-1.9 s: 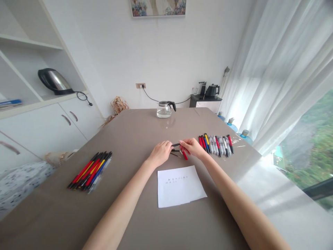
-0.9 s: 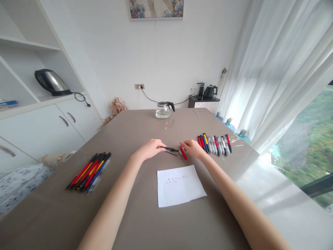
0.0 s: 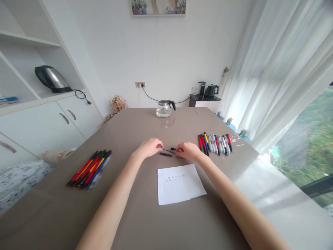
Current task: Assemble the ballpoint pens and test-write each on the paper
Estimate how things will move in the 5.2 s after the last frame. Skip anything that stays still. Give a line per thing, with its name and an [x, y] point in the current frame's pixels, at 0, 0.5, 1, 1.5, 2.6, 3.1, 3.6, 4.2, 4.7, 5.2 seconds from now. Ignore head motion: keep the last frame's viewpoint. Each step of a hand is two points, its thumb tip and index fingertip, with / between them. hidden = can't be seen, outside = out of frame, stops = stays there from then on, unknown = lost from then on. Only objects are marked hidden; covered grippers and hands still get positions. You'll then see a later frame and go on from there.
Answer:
red pen barrel: hidden hidden hidden hidden [186, 146] [183, 145] [175, 148] [164, 141] [164, 142] [161, 142]
left hand: [163, 149]/[163, 149] [163, 151]/[164, 151] [158, 149]/[158, 150] [160, 151]/[160, 151] [162, 148]/[161, 151] [163, 146]/[163, 147] [170, 146]/[174, 142] [162, 142]/[166, 143] [163, 145]/[165, 146] [157, 151]/[158, 148]
right hand: [177, 154]/[179, 153] [180, 152]/[179, 153] [184, 151]/[183, 151] [183, 153]/[183, 152] [191, 149]/[192, 150] [183, 146]/[186, 150] [176, 146]/[177, 153] [178, 152]/[178, 153] [180, 149]/[180, 151] [177, 153]/[177, 154]

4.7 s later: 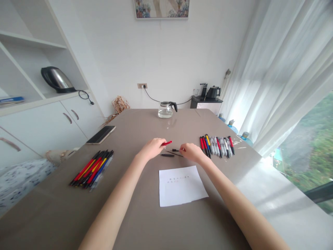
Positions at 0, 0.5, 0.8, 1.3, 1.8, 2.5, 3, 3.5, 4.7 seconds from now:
left hand: [165, 146]/[166, 147] [159, 152]/[160, 150] [161, 153]/[161, 152] [160, 152]/[160, 151] [160, 152]/[160, 150] [162, 152]/[161, 151] [164, 152]/[163, 152] [167, 152]/[166, 151] [174, 142]/[173, 145]
right hand: [182, 150]/[181, 152] [179, 155]/[179, 156] [180, 155]/[179, 155] [180, 155]/[179, 155] [180, 155]/[179, 155] [178, 155]/[179, 155] [178, 155]/[178, 155] [178, 155]/[178, 155] [176, 147]/[176, 150]

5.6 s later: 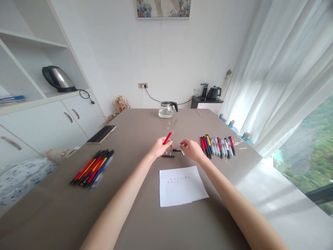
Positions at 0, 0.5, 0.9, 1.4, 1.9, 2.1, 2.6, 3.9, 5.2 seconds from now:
red pen barrel: [167, 138] [165, 137] [165, 138] [162, 137] [161, 136] [164, 137] [165, 137] [168, 141] [155, 132]
black pen grip section: [168, 156] [168, 156] [168, 156] [167, 156] [168, 150] [172, 141] [172, 140] [172, 138] [160, 132]
thin ink refill: [172, 143] [169, 139] [167, 139] [166, 137] [161, 130] [162, 131] [164, 130] hidden [151, 130]
small white pen plunger: [183, 152] [183, 152] hidden hidden hidden hidden hidden hidden [164, 148]
left hand: [173, 142]/[172, 143] [170, 142]/[171, 142] [169, 141]/[169, 143] [167, 139]/[168, 142] [166, 138]/[167, 142] [170, 140]/[171, 142] [173, 140]/[174, 142] [173, 139]/[175, 138] [161, 131]/[164, 133]
right hand: [182, 146]/[181, 145] [186, 152]/[184, 152] [186, 150]/[185, 150] [172, 153]/[169, 154] [175, 151]/[172, 152] [176, 144]/[176, 143] [176, 142]/[175, 142] [178, 137]/[171, 135] [172, 143]/[170, 143]

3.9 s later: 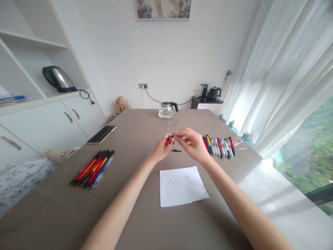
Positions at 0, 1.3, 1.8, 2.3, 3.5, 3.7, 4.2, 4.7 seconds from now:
red pen barrel: [169, 142] [155, 132] [161, 135] [167, 137] [167, 139] [168, 139] [166, 137] [165, 136]
black pen grip section: [172, 139] [161, 132] [166, 136] [171, 141] [171, 142] [171, 142] [171, 139] [170, 139]
thin ink refill: hidden [152, 131] [158, 133] [164, 135] [165, 136] [165, 136] [162, 134] [161, 133]
left hand: [173, 139]/[175, 139] [162, 131]/[164, 133] unknown
right hand: [179, 138]/[172, 135] [172, 143]/[170, 143] [171, 142]/[169, 142] [175, 133]/[167, 130] [175, 134]/[170, 133] [174, 135]/[169, 133] [180, 131]/[173, 127] [176, 139]/[172, 140]

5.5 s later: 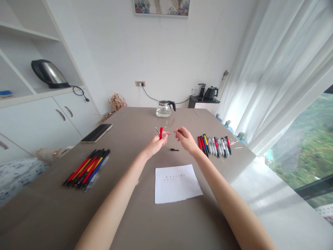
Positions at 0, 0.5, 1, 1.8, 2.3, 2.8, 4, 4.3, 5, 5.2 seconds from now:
red pen barrel: [161, 133] [161, 133] [162, 132] [171, 140] [171, 141] [169, 138] hidden hidden [169, 135] [168, 136]
black pen grip section: [180, 132] [174, 142] [181, 137] [184, 133] [183, 134] [182, 129] [185, 130] [184, 130] [177, 132] [176, 134]
thin ink refill: [157, 131] [158, 130] [171, 127] [181, 122] [179, 123] [170, 124] [171, 134] [171, 134] hidden hidden
left hand: [168, 135]/[171, 135] [168, 134]/[170, 135] [167, 132]/[168, 134] [175, 142]/[175, 146] [174, 140]/[175, 144] [172, 137]/[173, 136] [166, 138]/[166, 138] [166, 138]/[166, 138] [171, 139]/[171, 134] [171, 139]/[171, 134]
right hand: [177, 133]/[175, 132] [168, 145]/[166, 145] [174, 137]/[172, 136] [177, 133]/[176, 135] [177, 134]/[174, 136] [184, 129]/[177, 123] [186, 132]/[182, 128] [185, 133]/[182, 128] [178, 134]/[180, 128] [176, 134]/[179, 130]

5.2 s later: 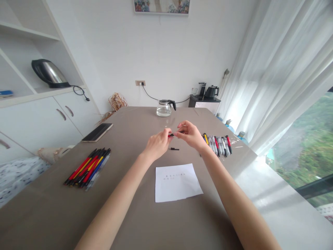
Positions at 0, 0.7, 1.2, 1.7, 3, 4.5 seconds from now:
red pen barrel: [169, 135] [168, 135] [169, 135] [169, 135] [165, 126] [171, 135]
black pen clip cap: [175, 149] [175, 149] [175, 149] [175, 149] [175, 149] [177, 126]
left hand: [171, 138]/[171, 133] [172, 137]/[171, 133] [172, 138]/[171, 134] [172, 138]/[171, 135] [167, 133]/[160, 123] [175, 136]/[175, 141]
right hand: [176, 133]/[179, 129] [181, 128]/[182, 137] [180, 132]/[178, 136] [178, 134]/[178, 137] [178, 131]/[178, 139] [182, 124]/[183, 125]

